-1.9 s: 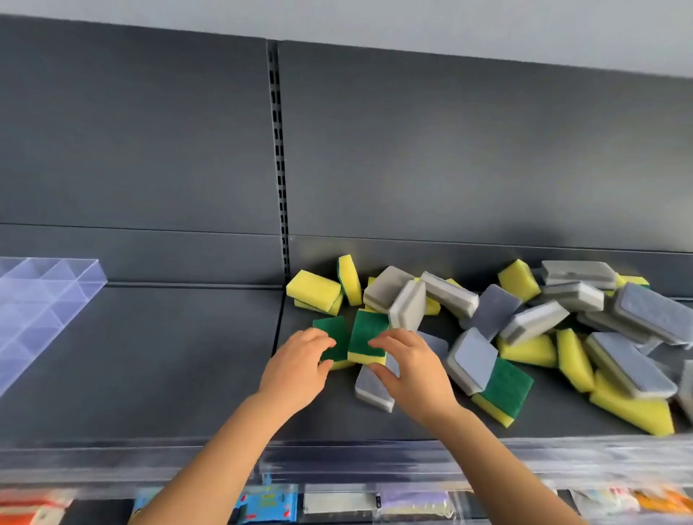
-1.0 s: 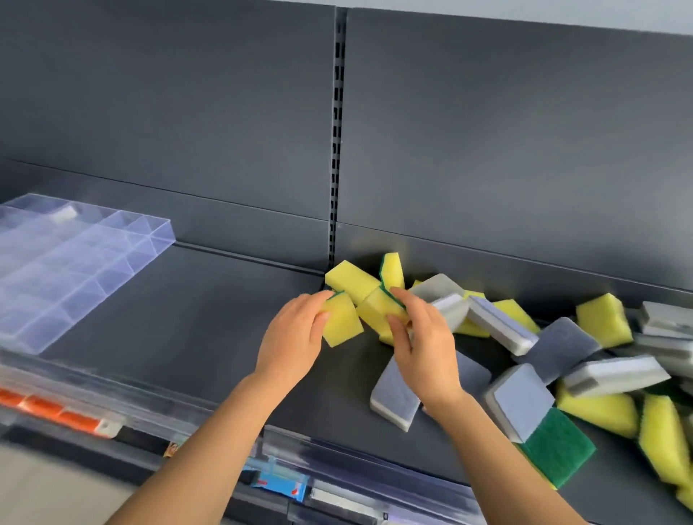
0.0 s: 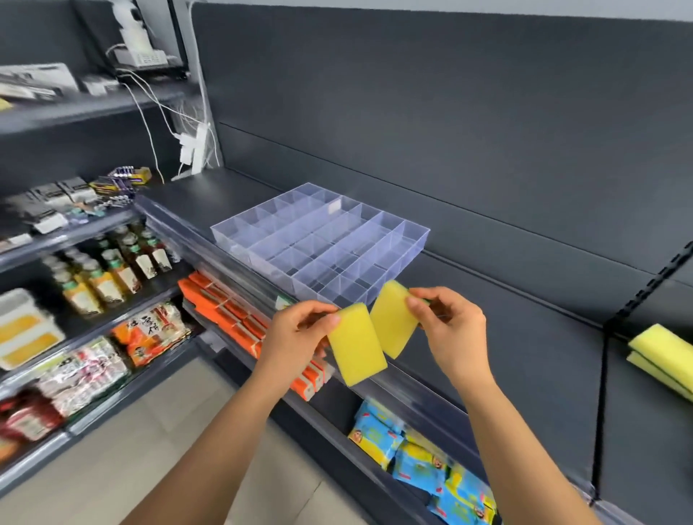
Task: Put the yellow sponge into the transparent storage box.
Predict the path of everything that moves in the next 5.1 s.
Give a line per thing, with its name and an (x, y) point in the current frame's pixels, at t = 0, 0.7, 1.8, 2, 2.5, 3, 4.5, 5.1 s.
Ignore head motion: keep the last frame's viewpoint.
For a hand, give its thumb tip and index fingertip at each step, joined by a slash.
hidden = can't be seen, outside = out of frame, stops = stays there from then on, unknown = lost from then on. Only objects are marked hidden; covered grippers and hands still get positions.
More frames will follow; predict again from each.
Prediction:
yellow sponge with green pad: (356, 343) (293, 229) (304, 172) (305, 174) (309, 184) stops
yellow sponge with green pad: (394, 318) (321, 211) (319, 176) (321, 186) (323, 190) stops
left hand: (337, 317)/(340, 312) (277, 210)/(282, 206) (300, 162)/(306, 158) (303, 162)/(309, 161) (306, 174)/(313, 170) (307, 181)/(307, 179) (415, 297)/(431, 291) (577, 377)/(598, 372)
right hand: (408, 298)/(407, 295) (335, 198)/(334, 193) (328, 172)/(327, 169) (330, 182)/(329, 178) (331, 189)/(333, 188) (330, 189)/(332, 190) (462, 375)/(492, 370) (624, 469)/(670, 469)

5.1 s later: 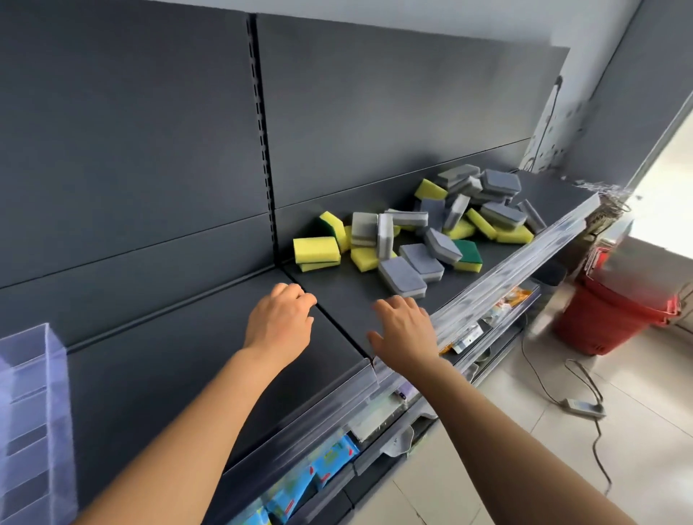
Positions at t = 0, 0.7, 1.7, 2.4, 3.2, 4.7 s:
yellow sponge with green pad: (316, 249) (331, 246) (307, 291) (224, 369) outside outside
yellow sponge with green pad: (365, 258) (365, 258) (349, 288) (256, 331) outside outside
left hand: (311, 310)/(314, 295) (330, 253)/(328, 241) (307, 280)/(296, 265) (193, 366)/(186, 356) outside outside
right hand: (368, 328)/(375, 305) (370, 269)/(360, 246) (332, 278)/(331, 264) (250, 303)/(247, 296) outside outside

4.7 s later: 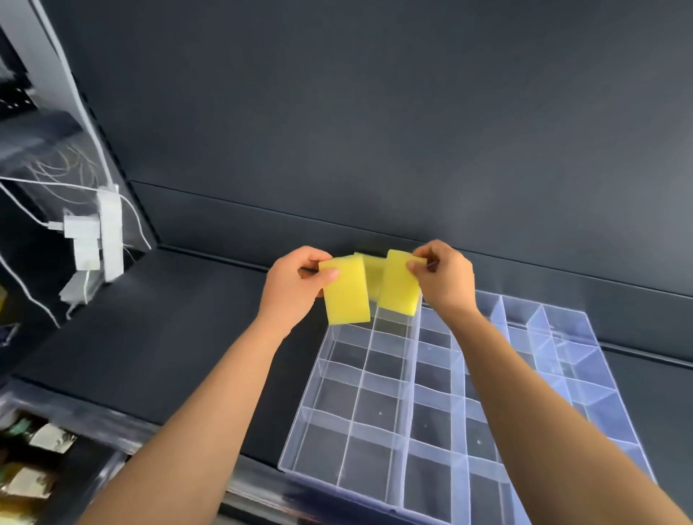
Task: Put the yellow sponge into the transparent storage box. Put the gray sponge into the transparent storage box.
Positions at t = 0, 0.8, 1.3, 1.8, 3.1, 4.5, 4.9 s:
yellow sponge with green pad: (345, 289) (364, 270) (369, 270) (365, 286) (358, 284) stops
yellow sponge with green pad: (401, 283) (403, 278) (398, 297) (396, 297) (401, 292) stops
left hand: (334, 270)/(335, 262) (354, 260)/(359, 247) (358, 256)/(362, 251) (346, 273)/(354, 273) (497, 352)/(516, 337) outside outside
right hand: (412, 260)/(414, 258) (421, 268)/(422, 270) (408, 288)/(413, 286) (404, 287)/(409, 282) (598, 403)/(615, 371) outside outside

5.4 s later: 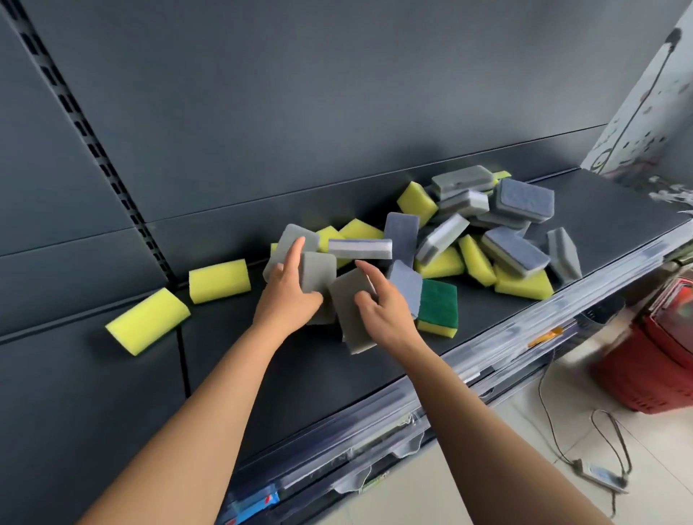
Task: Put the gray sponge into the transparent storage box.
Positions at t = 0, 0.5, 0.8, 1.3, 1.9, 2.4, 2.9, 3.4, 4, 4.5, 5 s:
gray sponge: (317, 286) (225, 338) (127, 394) outside outside outside outside outside outside outside outside
gray sponge: (353, 310) (276, 333) (169, 381) outside outside outside outside outside outside outside outside
left hand: (314, 293)/(304, 240) (216, 330)/(202, 304) (103, 386)/(89, 365) outside outside outside outside outside outside outside outside
right hand: (361, 293)/(355, 259) (278, 299)/(280, 284) (183, 334)/(188, 316) outside outside outside outside outside outside outside outside

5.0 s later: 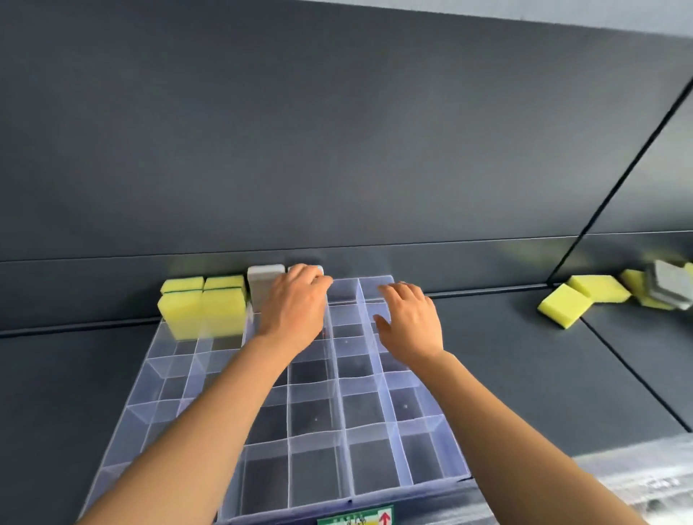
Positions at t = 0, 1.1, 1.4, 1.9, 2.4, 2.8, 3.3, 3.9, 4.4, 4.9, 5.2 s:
yellow sponge with green pad: (565, 305) (565, 305) (565, 305) (566, 314) (600, 347) (616, 367) (540, 457) outside (169, 413) (131, 364) (127, 338)
yellow sponge with green pad: (599, 288) (599, 288) (599, 288) (581, 301) (612, 336) (613, 340) (543, 401) (341, 455) (228, 349) (213, 317) (218, 327)
left hand: (318, 296)/(326, 279) (598, 342)/(596, 323) (587, 308)/(580, 293) (576, 312)/(556, 283) (589, 330)/(587, 323) (583, 351)/(592, 344) (492, 438)/(505, 429) (251, 505)/(248, 507) (152, 391)/(145, 378) (131, 345)/(124, 336) (132, 326)/(128, 318)
right hand: (376, 312)/(380, 285) (654, 367)/(650, 341) (632, 324)/(630, 302) (595, 300)/(598, 280) (613, 323)/(613, 301) (627, 321)/(619, 305) (549, 379)/(545, 359) (338, 430)/(337, 403) (226, 330)/(229, 309) (221, 305)/(218, 294) (231, 315)/(225, 307)

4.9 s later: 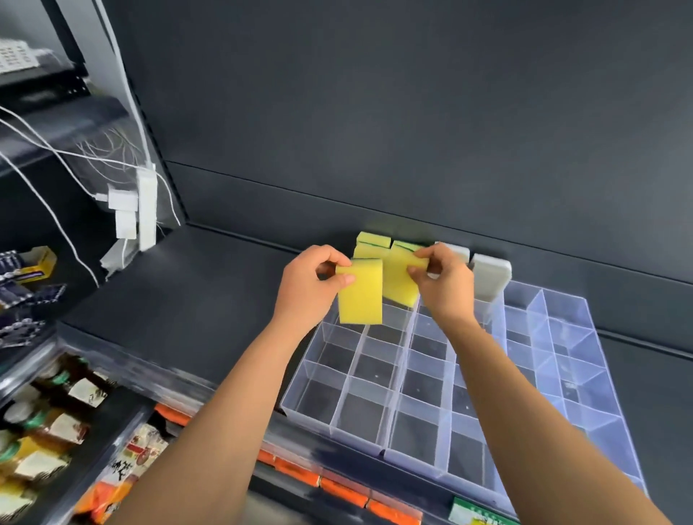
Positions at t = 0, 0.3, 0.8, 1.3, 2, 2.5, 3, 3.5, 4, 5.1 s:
yellow sponge with green pad: (360, 291) (356, 270) (366, 263) (366, 273) (371, 277) (371, 277) hidden hidden hidden hidden
left hand: (350, 276)/(351, 267) (349, 261)/(351, 254) (357, 257)/(362, 254) (353, 268)/(358, 266) (371, 285)/(376, 266) (505, 346)/(526, 332) outside outside outside outside
right hand: (411, 268)/(414, 257) (411, 281)/(408, 272) (408, 283)/(410, 273) (402, 282)/(410, 275) (424, 301)/(437, 281) (590, 401)/(607, 375) outside outside outside outside

